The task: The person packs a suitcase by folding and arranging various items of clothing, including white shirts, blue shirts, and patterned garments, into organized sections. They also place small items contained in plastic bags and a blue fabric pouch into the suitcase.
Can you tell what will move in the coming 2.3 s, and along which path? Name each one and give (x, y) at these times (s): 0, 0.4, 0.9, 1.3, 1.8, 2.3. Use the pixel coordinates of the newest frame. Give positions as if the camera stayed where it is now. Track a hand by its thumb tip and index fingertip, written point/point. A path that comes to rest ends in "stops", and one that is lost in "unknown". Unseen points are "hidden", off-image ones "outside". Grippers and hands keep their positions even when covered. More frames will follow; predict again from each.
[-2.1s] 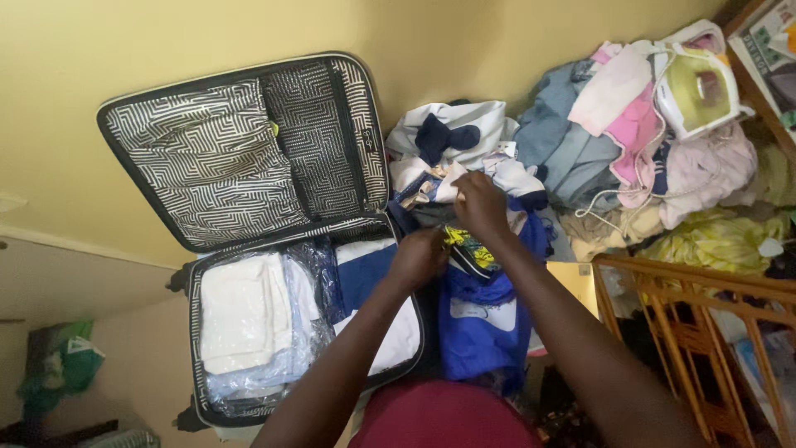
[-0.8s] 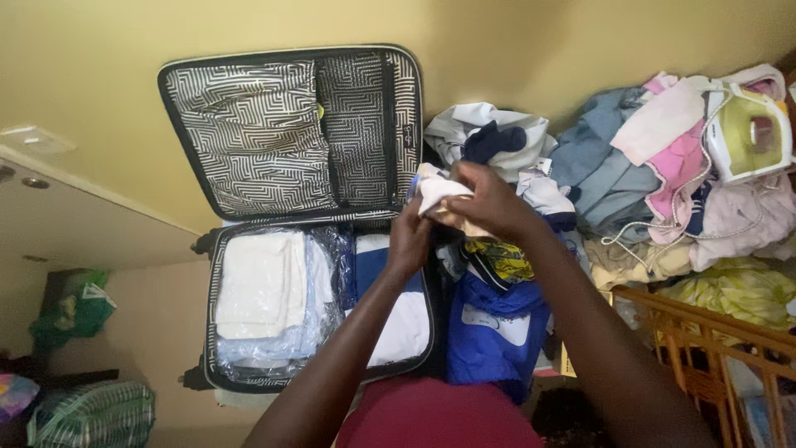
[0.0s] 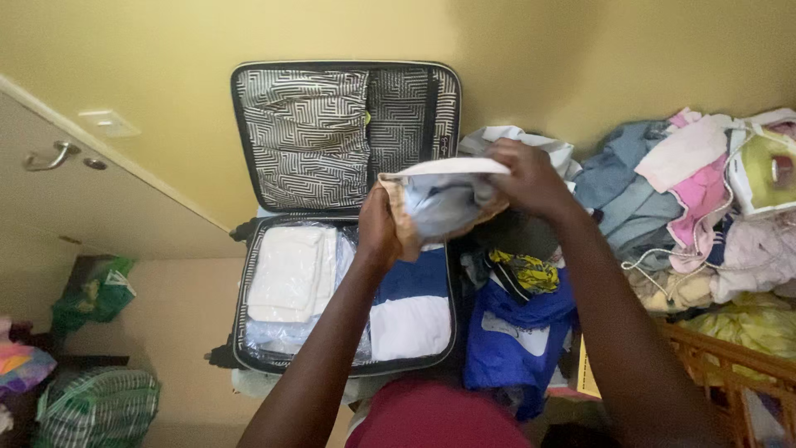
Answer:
blue, tan and white patchwork shirt: (442, 203) (436, 188) (377, 198) (251, 251) (322, 293) (329, 225)
left hand: (381, 186)/(401, 181) (381, 206)/(391, 166) (303, 229)/(297, 207) (116, 227)/(111, 215) (245, 247)/(244, 240) (175, 180)/(190, 183)
right hand: (488, 175)/(477, 161) (490, 119)/(482, 110) (372, 105)/(383, 86) (337, 115)/(336, 104) (426, 201)/(424, 194) (498, 98)/(498, 98)

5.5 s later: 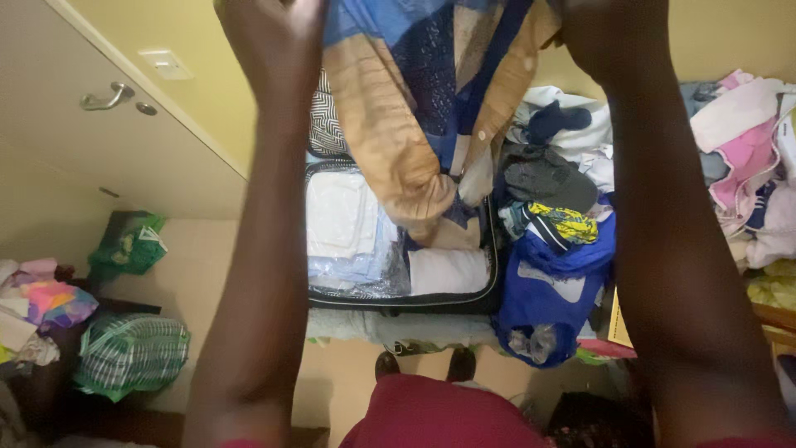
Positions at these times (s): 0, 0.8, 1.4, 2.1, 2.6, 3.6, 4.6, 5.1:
blue, tan and white patchwork shirt: (423, 93) (469, 132) (472, 177) (448, 204) (442, 217) (439, 220) (425, 211) (436, 202)
left hand: outside (413, 215)/(421, 203) (342, 175)/(343, 166) (385, 165)/(381, 160) (332, 138)/(322, 136) (429, 239)/(421, 208) (358, 163)/(366, 174) (396, 157)/(406, 162)
right hand: outside (595, 13)/(587, 1) (613, 131)/(613, 117) (430, 226)/(433, 207) (429, 290)/(424, 289) (455, 186)/(449, 185) (465, 214)/(455, 193) (455, 210)/(449, 203)

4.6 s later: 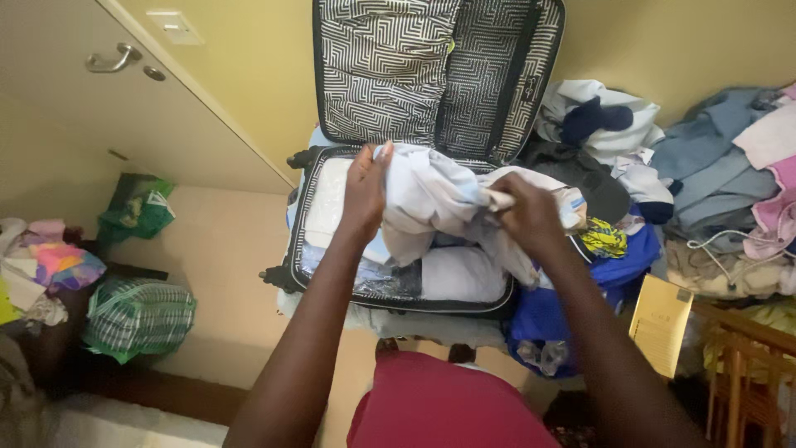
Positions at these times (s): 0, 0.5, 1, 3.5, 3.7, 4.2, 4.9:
blue, tan and white patchwork shirt: (454, 205) (468, 198) (457, 211) (493, 100) (473, 137) (436, 216) (420, 225)
left hand: (386, 148)/(394, 161) (432, 147)/(442, 153) (408, 142)/(400, 154) outside (294, 55)/(304, 15) (337, 157)/(344, 145) (323, 203)/(329, 188)
right hand: (496, 212)/(488, 187) (485, 206)/(479, 197) (473, 210)/(460, 204) outside (680, 53)/(684, 25) (520, 173)/(511, 174) (462, 233)/(469, 222)

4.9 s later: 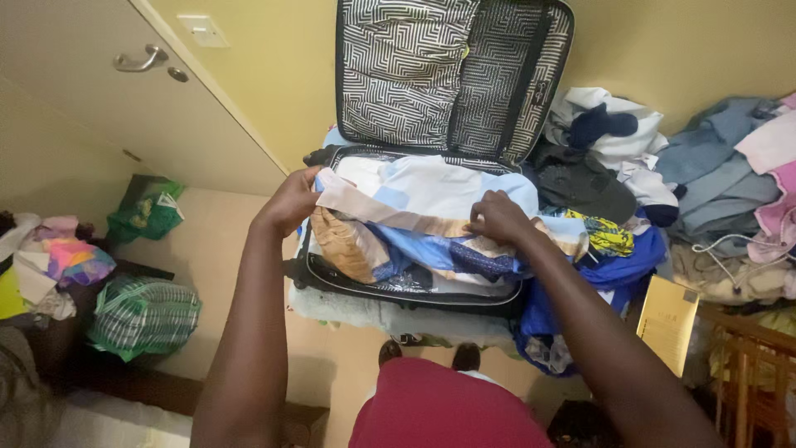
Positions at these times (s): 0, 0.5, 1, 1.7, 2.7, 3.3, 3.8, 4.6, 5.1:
blue, tan and white patchwork shirt: (429, 221) (424, 228) (422, 224) (456, 177) (474, 187) (521, 170) (487, 203) (574, 78) (592, 80)
left hand: (338, 196)/(343, 183) (348, 211)/(346, 197) (349, 199)/(342, 188) (314, 129)/(302, 122) (473, 67)/(478, 65) (451, 92)/(435, 91) (511, 97)/(515, 85) (483, 143)/(466, 123) (455, 174)/(450, 168)
right hand: (469, 232)/(475, 222) (486, 224)/(495, 218) (501, 213)/(504, 215) (631, 126)/(622, 124) (512, 98)/(528, 81) (638, 72)/(647, 53) (505, 128)/(511, 81) outside unknown

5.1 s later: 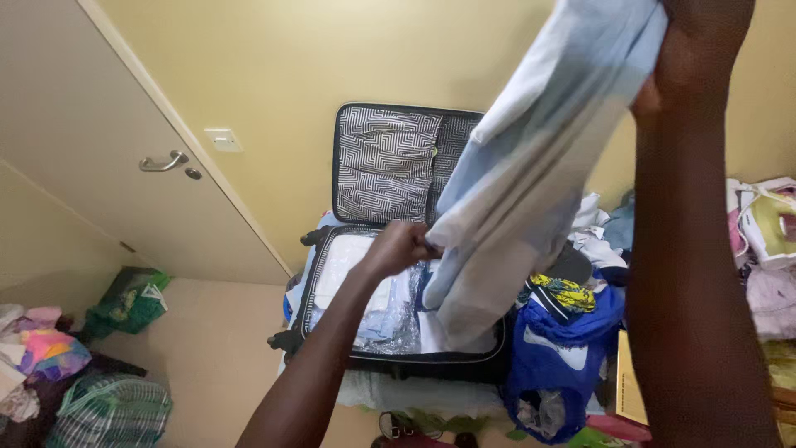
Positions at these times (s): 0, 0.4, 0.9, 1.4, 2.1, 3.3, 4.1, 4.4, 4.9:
blue, tan and white patchwork shirt: (529, 174) (520, 161) (511, 178) (487, 187) (456, 276) (467, 260) (434, 277) (413, 289) (402, 265)
left hand: (435, 246)/(430, 242) (471, 247)/(461, 210) (341, 168)/(343, 163) (441, 203)/(449, 192) (435, 234)/(448, 219) (436, 270)/(410, 247) (409, 274)/(403, 257) (392, 265)/(384, 253) (367, 244)/(372, 237)

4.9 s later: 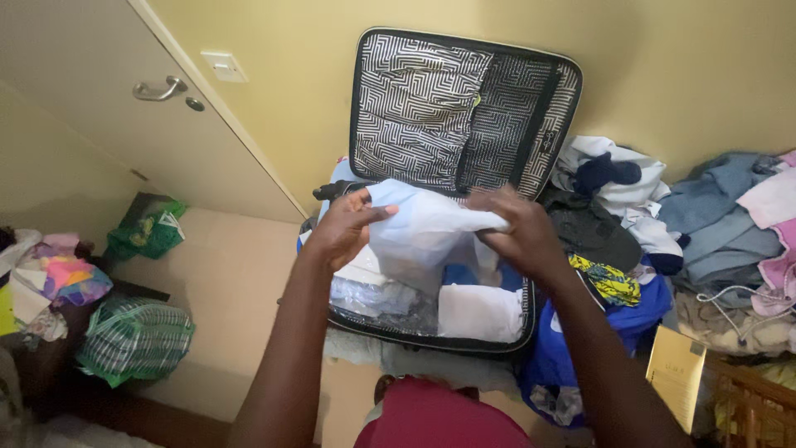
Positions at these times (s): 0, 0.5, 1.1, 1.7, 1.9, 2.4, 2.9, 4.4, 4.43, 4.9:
blue, tan and white patchwork shirt: (429, 233) (442, 270) (421, 259) (447, 233) (452, 227) (415, 268) (407, 260) (474, 253) stops
left hand: (389, 205)/(395, 194) (364, 216)/(411, 219) (381, 240)/(384, 237) (347, 214)/(355, 215) (373, 221)/(382, 236) (385, 238)/(392, 232) (381, 240)/(393, 228) (447, 254)/(448, 242) (447, 255)/(449, 242) (456, 230)/(460, 237)
right hand: (477, 231)/(472, 216) (484, 205)/(474, 194) (466, 257)/(454, 246) (477, 231)/(484, 204) (471, 235)/(484, 212) (444, 291)/(453, 278) (419, 297)/(428, 271) (512, 268)/(529, 245) (511, 270)/(527, 245) (485, 283)/(493, 262)

